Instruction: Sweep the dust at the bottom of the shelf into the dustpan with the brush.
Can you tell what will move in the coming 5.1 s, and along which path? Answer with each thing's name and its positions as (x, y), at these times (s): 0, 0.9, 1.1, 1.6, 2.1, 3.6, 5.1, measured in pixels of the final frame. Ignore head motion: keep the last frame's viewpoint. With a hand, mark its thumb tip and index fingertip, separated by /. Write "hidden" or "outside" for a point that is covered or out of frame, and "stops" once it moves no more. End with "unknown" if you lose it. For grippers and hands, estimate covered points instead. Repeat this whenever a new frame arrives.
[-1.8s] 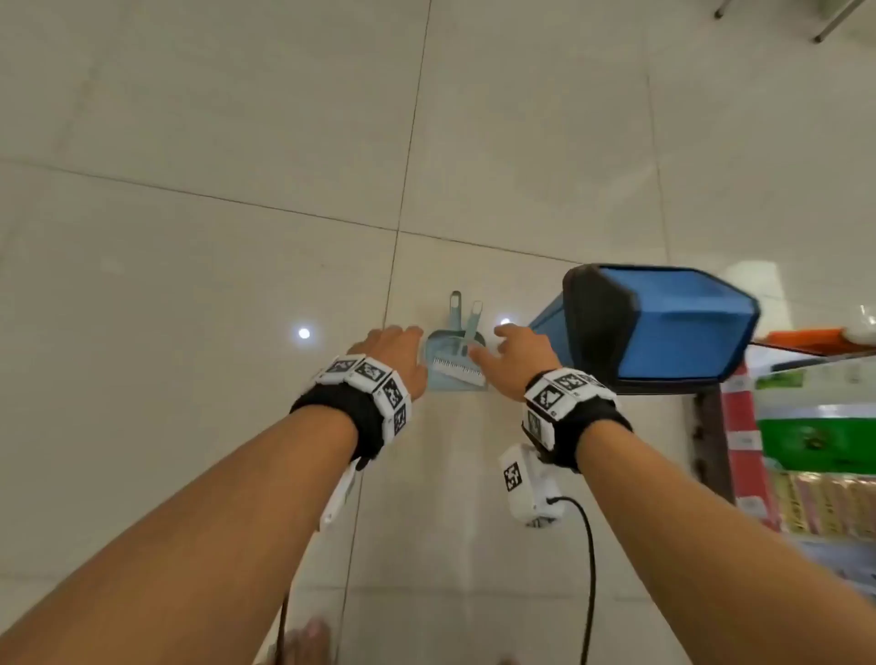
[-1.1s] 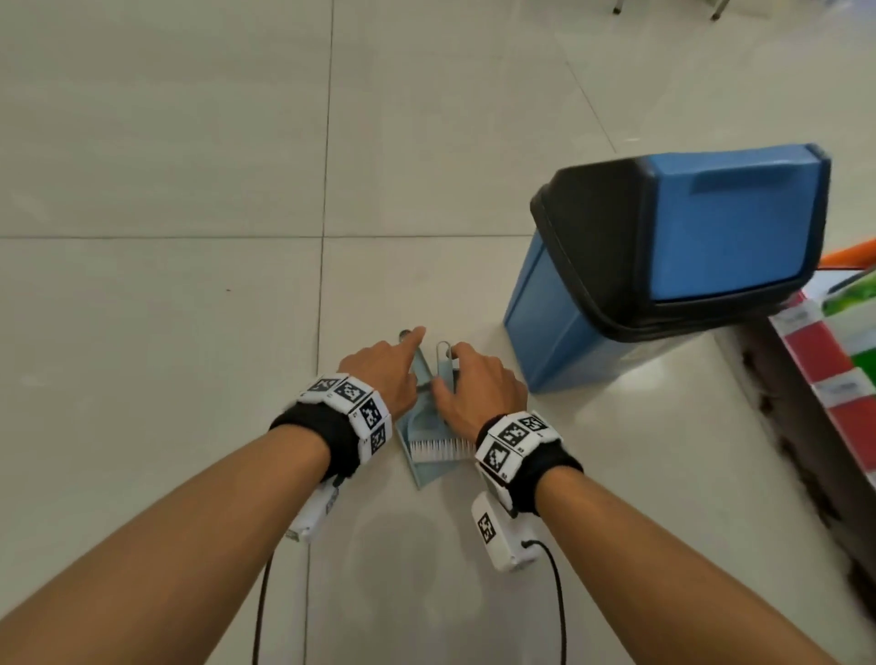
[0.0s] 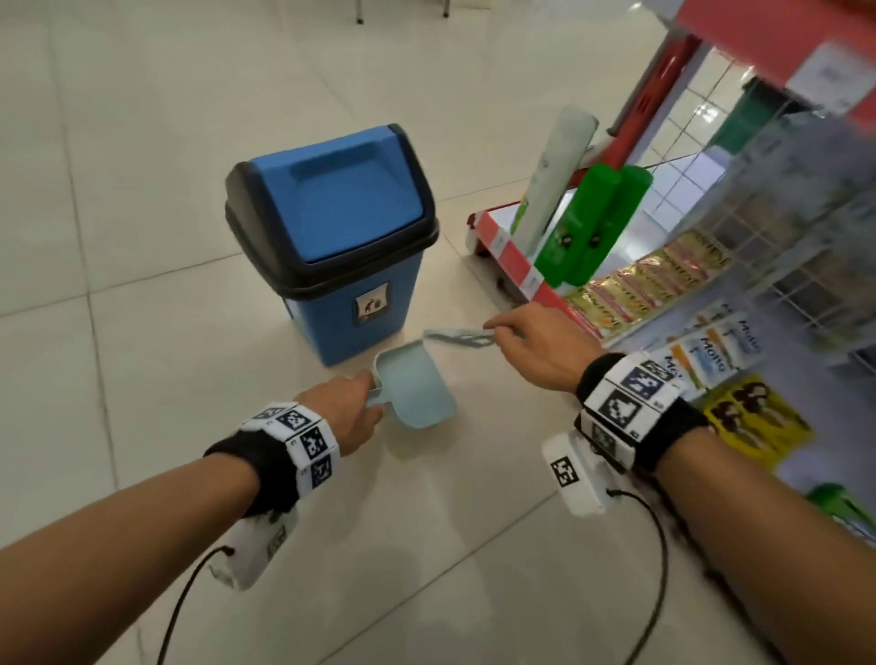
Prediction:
light blue dustpan: (412, 385) (459, 329) (456, 339) (460, 348) (459, 352) (460, 374) (464, 372)
small light blue hand brush: (460, 336) (478, 272) (477, 266) (509, 313) (488, 302) (526, 346) (513, 327)
left hand: (384, 407)/(372, 388) (451, 346)/(441, 344) (449, 358)/(442, 354) (449, 373)/(444, 375) (450, 379)/(446, 383) (447, 397)/(435, 387) (446, 390)/(440, 384)
right hand: (498, 326)/(483, 331) (498, 294)/(491, 277) (495, 290)/(488, 283) (525, 332)/(521, 339) (502, 319)/(499, 324) (548, 350)/(543, 355) (536, 338)/(534, 335)

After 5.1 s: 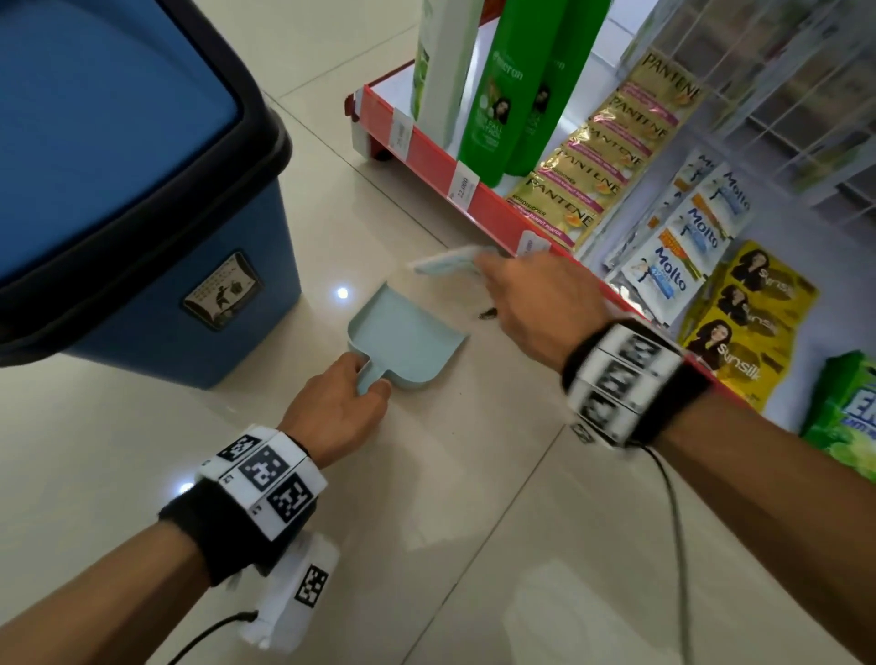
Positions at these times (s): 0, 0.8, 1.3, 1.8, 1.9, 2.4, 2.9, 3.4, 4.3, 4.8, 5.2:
light blue dustpan: (402, 339) (384, 329) (377, 315) (382, 321) (382, 325) (386, 355) (386, 356) (393, 336) (372, 340) (371, 333) (383, 348)
small light blue hand brush: (453, 262) (411, 230) (385, 193) (350, 189) (362, 195) (395, 226) (463, 292) (433, 217) (380, 197) (368, 202) (401, 228)
left hand: (385, 375)/(375, 362) (379, 359)/(362, 352) (373, 349)/(363, 350) (377, 356)/(368, 355) (376, 359)/(364, 355) (371, 391)/(367, 384) (368, 393)/(360, 375) (378, 367)/(368, 354) (358, 373)/(353, 369) (354, 365)/(355, 359) (368, 379)/(366, 376)
right hand: (489, 272)/(483, 264) (437, 228)/(431, 230) (417, 204)/(414, 212) (393, 185)/(392, 192) (398, 195)/(396, 201) (445, 223)/(421, 224) (498, 291)/(486, 288) (457, 235)/(452, 236) (410, 185)/(391, 166) (401, 196)/(404, 199) (444, 217)/(442, 225)

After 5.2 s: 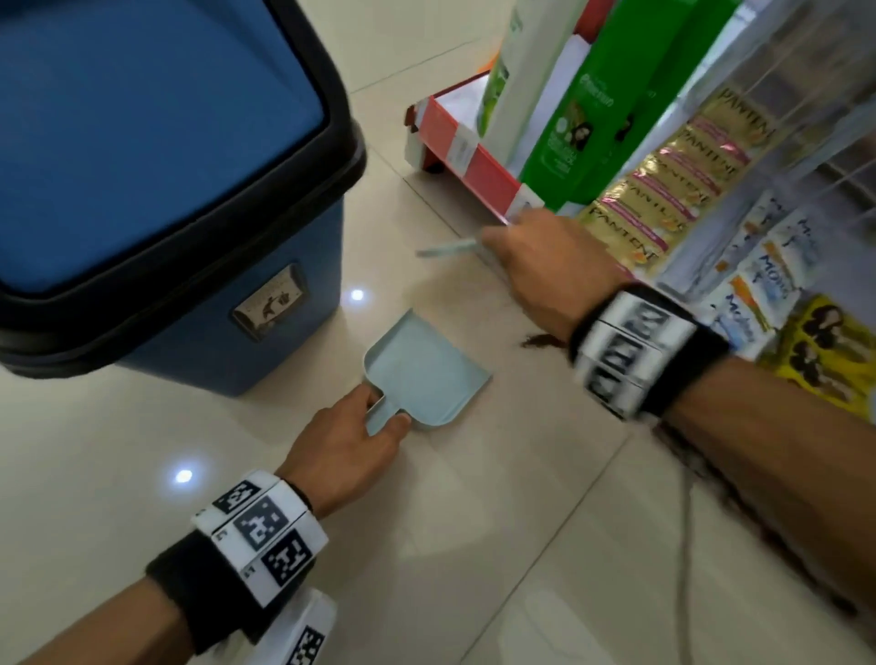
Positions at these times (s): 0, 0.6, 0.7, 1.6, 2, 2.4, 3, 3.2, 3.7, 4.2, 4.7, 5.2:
light blue dustpan: (423, 372) (462, 405) (461, 398) (493, 422) (495, 437) (484, 451) (479, 455) (476, 459) (493, 454) (544, 457) (558, 455) (574, 480)
small light blue hand brush: (456, 248) (538, 328) (496, 287) (529, 316) (593, 371) (581, 380) (563, 380) (647, 445) (605, 364) (671, 447) (610, 395) (619, 367)
left hand: (406, 405)/(402, 399) (447, 439)/(424, 419) (446, 434)/(420, 414) (477, 458)/(453, 440) (476, 473)/(452, 450) (466, 485)/(439, 482) (459, 492)/(433, 485) (455, 492)/(427, 492) (470, 486)/(434, 507) (519, 489)/(487, 498) (528, 483)/(501, 484) (540, 509)/(517, 516)
right hand: (505, 242)/(499, 249) (590, 337)/(572, 325) (551, 303)/(533, 294) (577, 331)/(561, 320) (653, 397)/(612, 364) (637, 405)/(598, 372) (626, 405)/(585, 371) (714, 464)/(665, 439) (639, 412)/(622, 385) (710, 489)/(693, 469) (665, 430)/(646, 406) (678, 417)/(658, 376)

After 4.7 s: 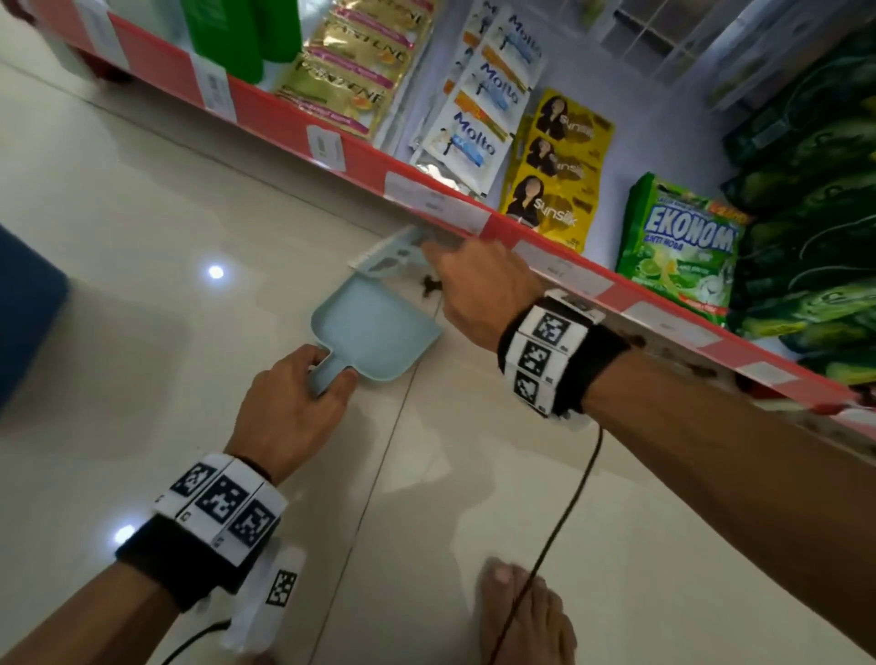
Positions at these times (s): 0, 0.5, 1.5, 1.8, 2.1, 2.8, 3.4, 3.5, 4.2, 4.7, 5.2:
light blue dustpan: (372, 330) (393, 345) (286, 327) (283, 327) (302, 329) (344, 351) (382, 363) (389, 368) (381, 392) (414, 393) (464, 387)
small light blue hand brush: (393, 255) (383, 224) (240, 163) (408, 253) (254, 189) (469, 283) (517, 312) (515, 309) (531, 336) (504, 267) (552, 300)
left hand: (353, 366)/(332, 380) (372, 383)/(354, 399) (271, 369)/(257, 392) (268, 369)/(254, 388) (286, 372)/(274, 389) (325, 393)/(307, 413) (362, 402)/(341, 429) (365, 405)/(347, 434) (359, 434)/(338, 462) (385, 433)/(368, 459) (437, 419)/(421, 438)
right hand: (446, 265)/(430, 252) (447, 249)/(424, 219) (284, 180)/(281, 193) (456, 269)/(443, 267) (322, 193)/(300, 187) (529, 290)/(497, 283) (580, 321)/(526, 303) (579, 317)/(528, 297) (591, 341)/(546, 336) (550, 308)/(536, 296) (598, 340)/(576, 301)

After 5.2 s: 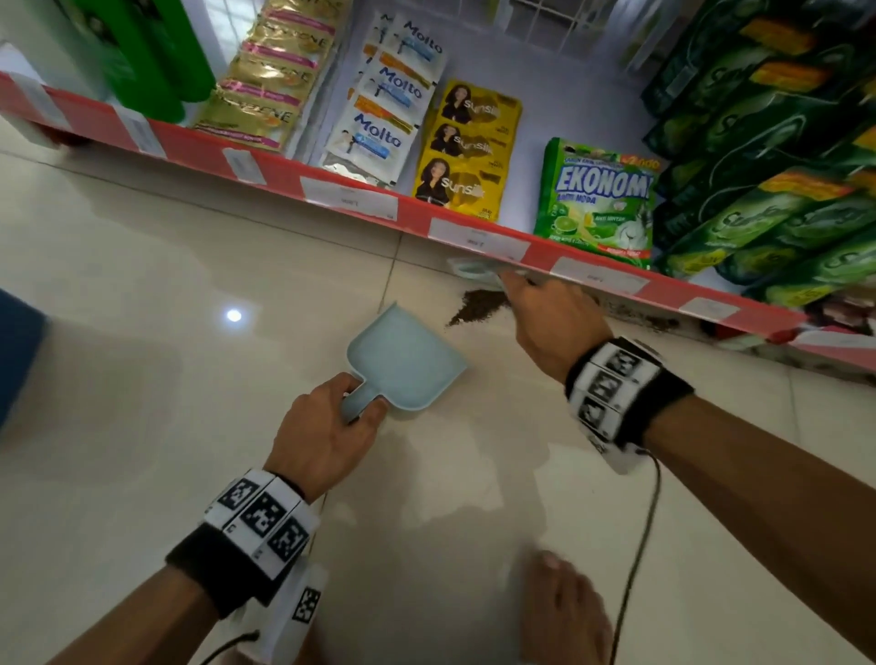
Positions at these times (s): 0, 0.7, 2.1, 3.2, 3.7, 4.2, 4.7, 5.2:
light blue dustpan: (402, 362) (458, 371) (540, 390) (507, 390) (494, 391) (496, 392) (487, 389) (479, 381)
small light blue hand brush: (479, 270) (541, 285) (614, 339) (602, 336) (557, 332) (576, 353) (618, 328) (595, 308)
left hand: (381, 395)/(365, 413) (433, 405)/(417, 419) (517, 419)/(497, 426) (485, 421)/(466, 429) (472, 424)/(455, 434) (474, 425)/(455, 434) (466, 421)/(447, 429) (458, 412)/(440, 422)
right hand: (526, 301)/(504, 268) (576, 319)/(563, 286) (633, 365)/(630, 357) (634, 361)/(621, 344) (585, 368)/(571, 339) (587, 371)/(597, 393) (626, 348)/(631, 357) (605, 328)/(603, 323)

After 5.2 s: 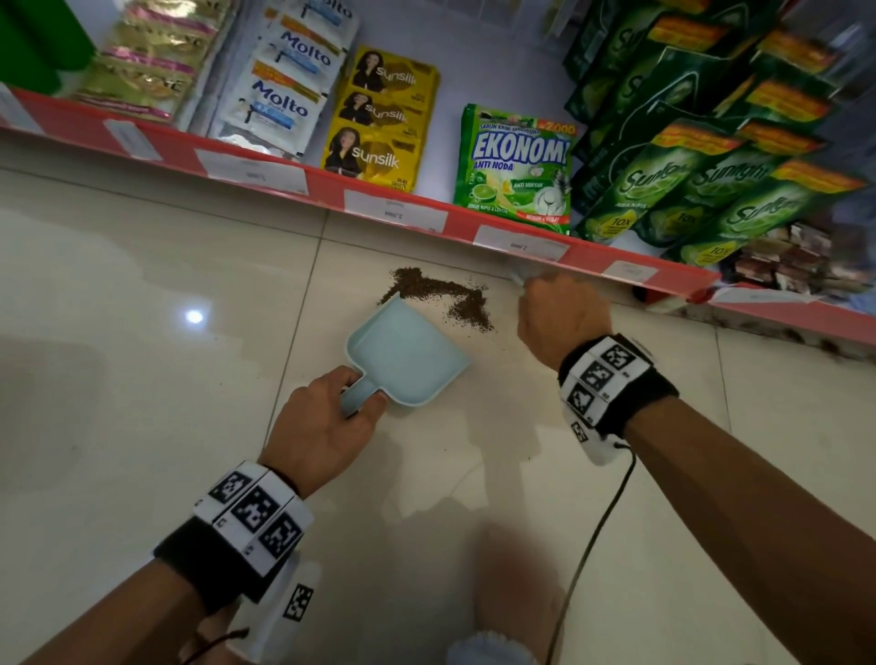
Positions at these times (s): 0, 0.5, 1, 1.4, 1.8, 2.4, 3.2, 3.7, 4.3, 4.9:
light blue dustpan: (404, 355) (397, 360) (393, 363) (370, 367) (363, 362) (353, 375) (393, 367) (390, 367) (380, 368) (383, 373)
small light blue hand brush: (520, 277) (511, 268) (493, 264) (421, 266) (445, 262) (471, 313) (515, 277) (497, 289) (517, 307) (481, 303)
left hand: (383, 388)/(366, 400) (376, 395)/(358, 410) (372, 399)/(356, 414) (348, 406)/(327, 427) (340, 402)/(323, 418) (330, 415)/(315, 432) (368, 404)/(354, 418) (365, 403)/(350, 415) (359, 405)/(341, 421) (357, 412)/(340, 427)
right hand: (530, 296)/(530, 292) (522, 284)/(527, 295) (509, 279)/(514, 293) (448, 286)/(442, 286) (486, 277)/(474, 270) (527, 307)/(486, 300) (541, 293)/(537, 290) (516, 300)/(524, 311) (536, 320)/(529, 310) (494, 311)/(505, 336)

